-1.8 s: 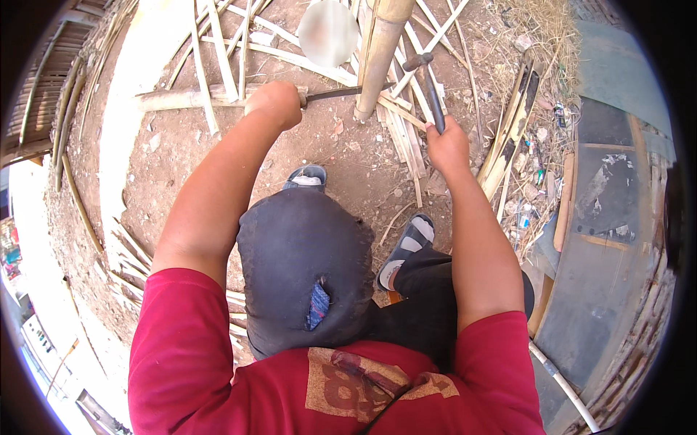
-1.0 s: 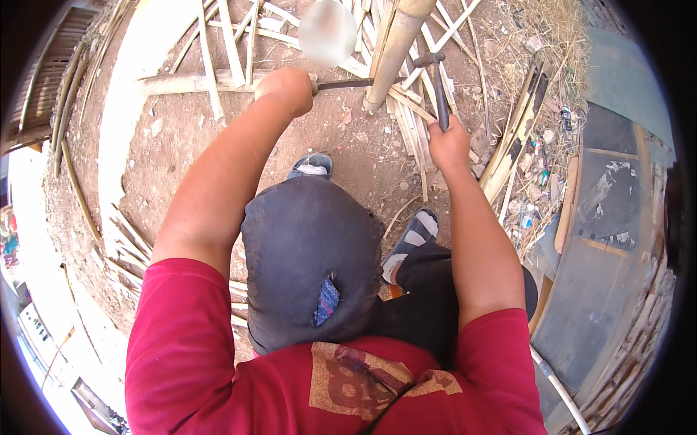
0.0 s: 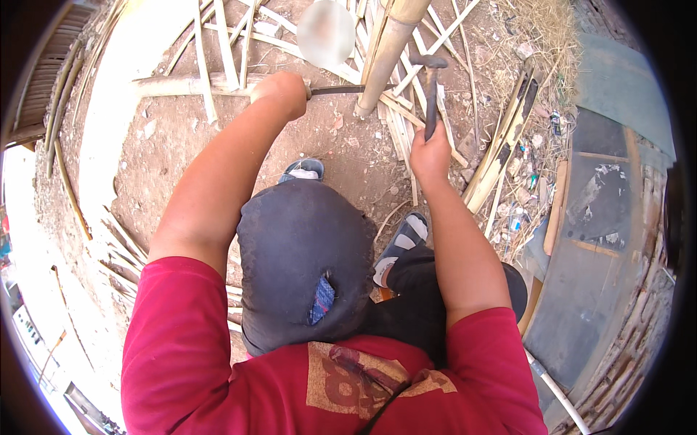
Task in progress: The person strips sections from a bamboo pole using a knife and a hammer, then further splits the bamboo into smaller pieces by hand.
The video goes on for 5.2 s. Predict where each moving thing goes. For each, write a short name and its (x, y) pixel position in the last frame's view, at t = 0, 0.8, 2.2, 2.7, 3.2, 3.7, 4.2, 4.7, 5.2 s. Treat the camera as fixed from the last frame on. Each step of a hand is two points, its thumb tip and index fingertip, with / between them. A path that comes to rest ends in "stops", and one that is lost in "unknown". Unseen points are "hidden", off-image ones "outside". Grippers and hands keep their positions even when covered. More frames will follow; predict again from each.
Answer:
wooden-handled knife: (325, 90) (322, 96) (332, 92) (337, 92) (337, 97) (347, 99) (343, 95) (347, 97) (336, 101)
dark-handled hammer: (431, 98) (409, 116) (457, 89) (519, 95) (422, 89) (394, 124) (417, 93) (401, 112) (389, 113)
thick split bamboo pole: (390, 43) (385, 48) (398, 42) (406, 42) (407, 48) (434, 44) (423, 35) (429, 41) (418, 40)
left hand: (293, 100)/(290, 98) (291, 106)/(289, 102) (298, 102)/(296, 98) (302, 100)/(307, 96) (287, 113)/(286, 105) (302, 108)/(303, 104) (299, 108)/(299, 103) (302, 107)/(304, 102) (291, 115)/(293, 110)
right hand: (421, 126)/(429, 128) (407, 144)/(417, 141) (442, 122)/(445, 122) (495, 126)/(489, 133) (408, 126)/(412, 131) (390, 149)/(398, 154) (400, 128)/(403, 136) (391, 144)/(396, 150) (384, 144)/(392, 152)

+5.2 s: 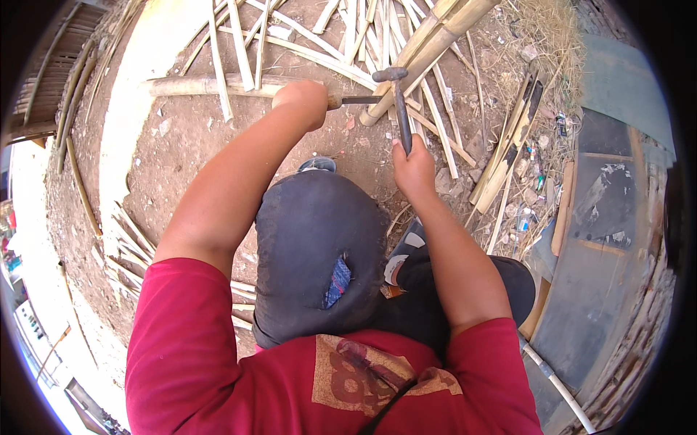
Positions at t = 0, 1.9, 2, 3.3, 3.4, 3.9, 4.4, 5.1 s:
wooden-handled knife: (351, 100) (331, 106) (330, 108) (333, 109) (328, 109) (321, 105) stops
dark-handled hammer: (401, 112) (426, 115) (415, 126) (418, 123) (421, 115) (411, 117) (417, 115) (421, 111)
thick split bamboo pole: (428, 43) (398, 47) (398, 46) (404, 51) (395, 53) (396, 52) (389, 44) (384, 48)
left hand: (308, 112)/(310, 108) (295, 113)/(293, 110) (296, 114)/(293, 110) (301, 115)/(300, 112) (296, 115)/(296, 111) (288, 112)/(290, 109) stops
right hand: (396, 142)/(404, 150) (423, 143)/(430, 150) (418, 148)/(426, 154) (415, 147)/(423, 155) (416, 141)/(423, 149) (406, 142)/(415, 150) (414, 137)/(422, 145) (414, 134)/(420, 140)

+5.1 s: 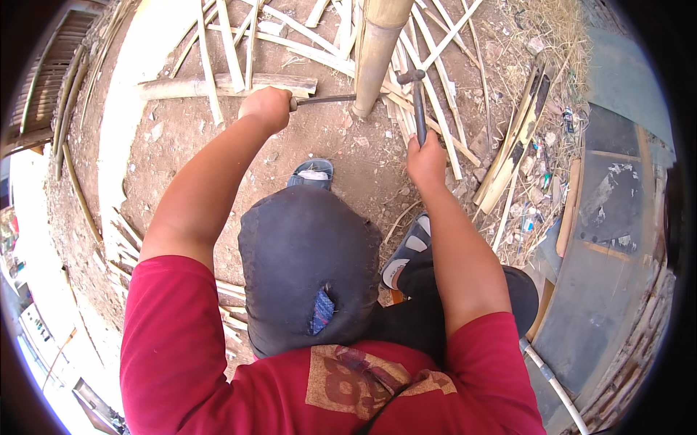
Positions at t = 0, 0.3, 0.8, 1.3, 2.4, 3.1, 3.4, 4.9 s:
wooden-handled knife: (314, 100) (313, 100) (309, 103) (307, 106) (507, 111) (587, 168) (553, 152) (519, 134)
dark-handled hammer: (419, 109) (407, 114) (426, 104) (483, 113) hidden hidden hidden hidden
thick split bamboo pole: (378, 41) (375, 39) (365, 44) (364, 16) outside (595, 77) (542, 75) (615, 127)
left hand: (278, 111)/(281, 108) (279, 108)/(281, 104) (276, 112)/(276, 109) (277, 122)/(266, 116) (480, 173)/(435, 143) (570, 229)/(545, 222) (558, 224)/(529, 223) unknown
right hand: (412, 134)/(420, 140) (407, 139)/(415, 145) (408, 136)/(416, 143) (477, 137)/(480, 143) (483, 257)/(488, 254) (523, 273)/(534, 246) (499, 256)/(512, 212) (473, 226)/(505, 200)

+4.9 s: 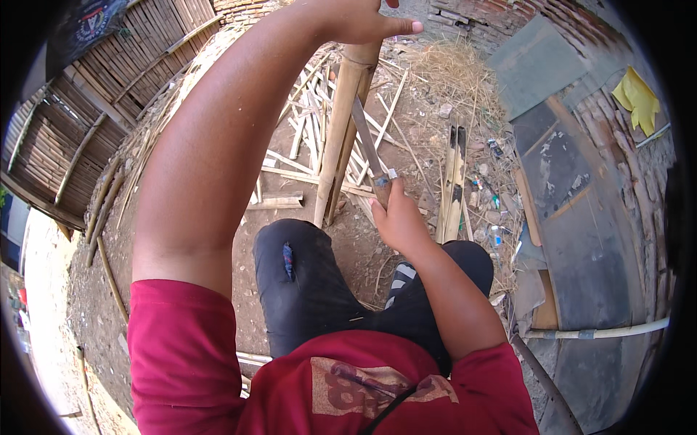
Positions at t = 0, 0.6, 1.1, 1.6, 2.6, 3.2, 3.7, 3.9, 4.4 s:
wooden-handled knife: (370, 152) (332, 165) (340, 164) (431, 142) (444, 158) (475, 154) (462, 168) (465, 163) (440, 122)
thick split bamboo pole: (344, 120) (308, 128) (325, 115) (405, 117) (356, 125) (365, 132) (373, 138) (386, 114) (404, 74)
left hand: (412, 23)/(384, 1) (341, 41)/(318, 33) outside (305, 199)/(282, 165) (232, 195)/(233, 165) (238, 200)/(241, 168) (246, 196)/(248, 164) (274, 181)/(259, 138) (373, 243)/(370, 227)
right hand: (373, 202)/(392, 188) (341, 209)/(358, 189) (340, 200)/(358, 185) (403, 176)/(411, 173) (448, 221)/(448, 211) (489, 210)/(487, 201) (472, 231)/(473, 223) (463, 229)/(464, 216) (446, 197)/(446, 176)

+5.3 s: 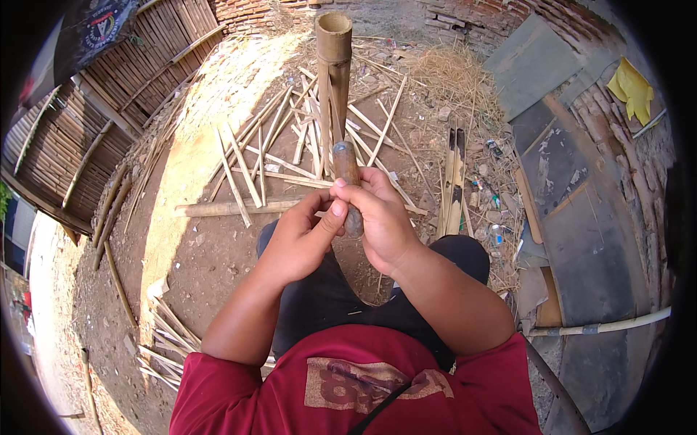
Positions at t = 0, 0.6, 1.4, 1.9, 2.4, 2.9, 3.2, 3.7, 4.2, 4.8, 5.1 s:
wooden-handled knife: (340, 136) (313, 150) (357, 150) (333, 137) (311, 119) (302, 172) (292, 196) (302, 188) (341, 190) (300, 171) (296, 193)
dark-handled hammer: hidden hidden hidden hidden hidden hidden hidden hidden hidden (457, 310) (460, 282)
thick split bamboo pole: (334, 87) (315, 82) (388, 76) (356, 52) (364, 53) (364, 128) (357, 150) (388, 118) (392, 132) (312, 105) (319, 136)
left hand: (340, 199)/(341, 196) (326, 204)/(337, 204) (358, 211)/(357, 195) (344, 202)/(344, 186) (299, 182)/(300, 174) (263, 237)/(264, 224) (253, 256)/(255, 234) (255, 205)/(254, 187) (318, 207)/(303, 199) (279, 195)/(268, 195) (278, 212)/(266, 208)
right hand: (339, 180)/(344, 174) (330, 215)/(346, 189) (330, 214)/(355, 192) (317, 212)/(342, 182) (291, 244)/(310, 183) (398, 199)/(414, 168) (422, 147)/(393, 162) (395, 77)/(382, 69) (465, 152)/(469, 145) (444, 328)/(454, 326) (455, 329)/(462, 327)

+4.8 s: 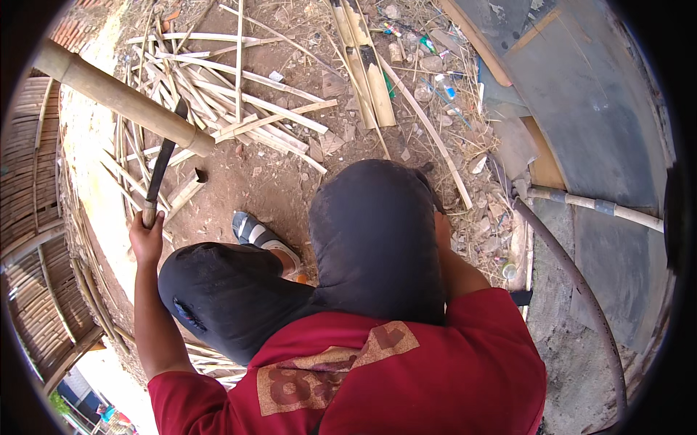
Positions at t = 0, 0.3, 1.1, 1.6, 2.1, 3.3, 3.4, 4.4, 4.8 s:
wooden-handled knife: (160, 169) (176, 189) (219, 203) (225, 206) (228, 204) (233, 210) stops
dark-handled hammer: (432, 194) (419, 169) (319, 28) (227, 138) (233, 150) (234, 127) (242, 155) (243, 160) (238, 142)
thick split bamboo pole: (120, 98) (154, 113) (175, 136) (187, 128) (194, 130) (201, 142) (203, 133) (198, 136) (195, 136)
left hand: (160, 213)/(153, 221) (174, 225)/(163, 228) (221, 230)/(213, 235) (227, 234)/(219, 232) (225, 240)/(220, 235) (236, 242)/(228, 242) (236, 241)/(228, 241) stops
right hand: (425, 219)/(436, 213) (439, 214)/(447, 209) (347, 64)/(354, 66) (239, 152)/(254, 151) (245, 161)/(260, 159) (244, 144)/(260, 147) (245, 149)/(261, 150) (251, 161)/(267, 161) (249, 155)/(267, 156)

